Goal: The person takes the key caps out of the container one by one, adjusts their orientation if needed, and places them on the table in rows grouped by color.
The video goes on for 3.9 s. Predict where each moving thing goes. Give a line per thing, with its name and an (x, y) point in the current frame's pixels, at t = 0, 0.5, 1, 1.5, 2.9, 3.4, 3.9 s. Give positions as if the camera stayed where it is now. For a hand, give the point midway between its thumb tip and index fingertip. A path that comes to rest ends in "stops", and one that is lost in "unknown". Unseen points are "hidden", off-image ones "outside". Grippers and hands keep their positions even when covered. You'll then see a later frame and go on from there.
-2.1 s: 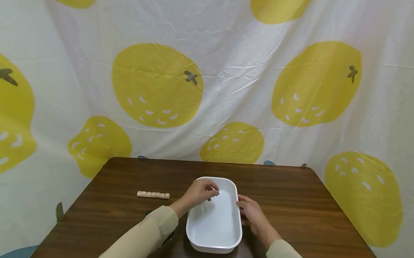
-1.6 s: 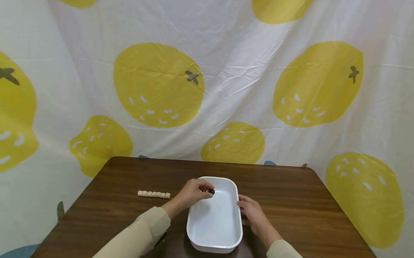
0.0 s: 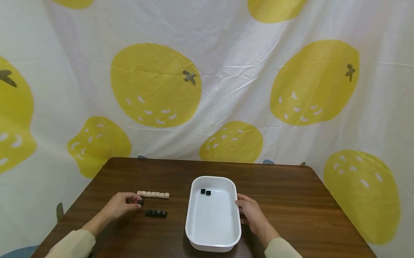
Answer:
black key cap: (140, 203) (143, 210) stops
left hand: (148, 199) (150, 207) (151, 208) (152, 203) (217, 187) (211, 189) (213, 193)

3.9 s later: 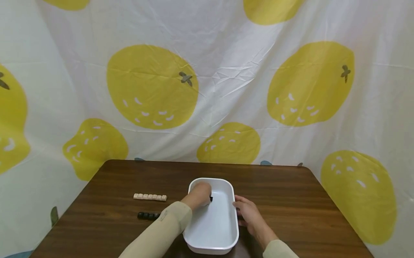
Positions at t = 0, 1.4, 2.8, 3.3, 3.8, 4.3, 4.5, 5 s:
black key cap: (211, 199) (214, 189) (211, 187) (199, 188) (180, 184) (151, 190) (140, 194) (135, 207)
left hand: (210, 195) (215, 187) (215, 184) (203, 184) (185, 182) (157, 186) (148, 191) (142, 203)

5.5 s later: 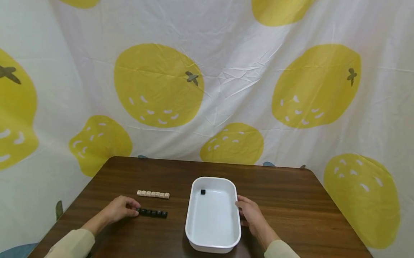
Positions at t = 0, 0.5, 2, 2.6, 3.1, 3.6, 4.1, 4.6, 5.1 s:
black key cap: (203, 191) (203, 191) (203, 191) (204, 195) (205, 194) (211, 181) (212, 182) (212, 179) (210, 183)
left hand: (146, 206) (146, 204) (207, 187) (206, 193) (207, 192) (214, 180) stops

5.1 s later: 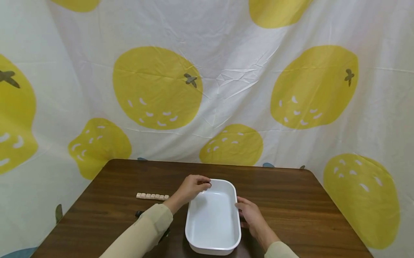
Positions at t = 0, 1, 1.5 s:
black key cap: (210, 184) (172, 186) hidden
left hand: (212, 180) (177, 183) unknown

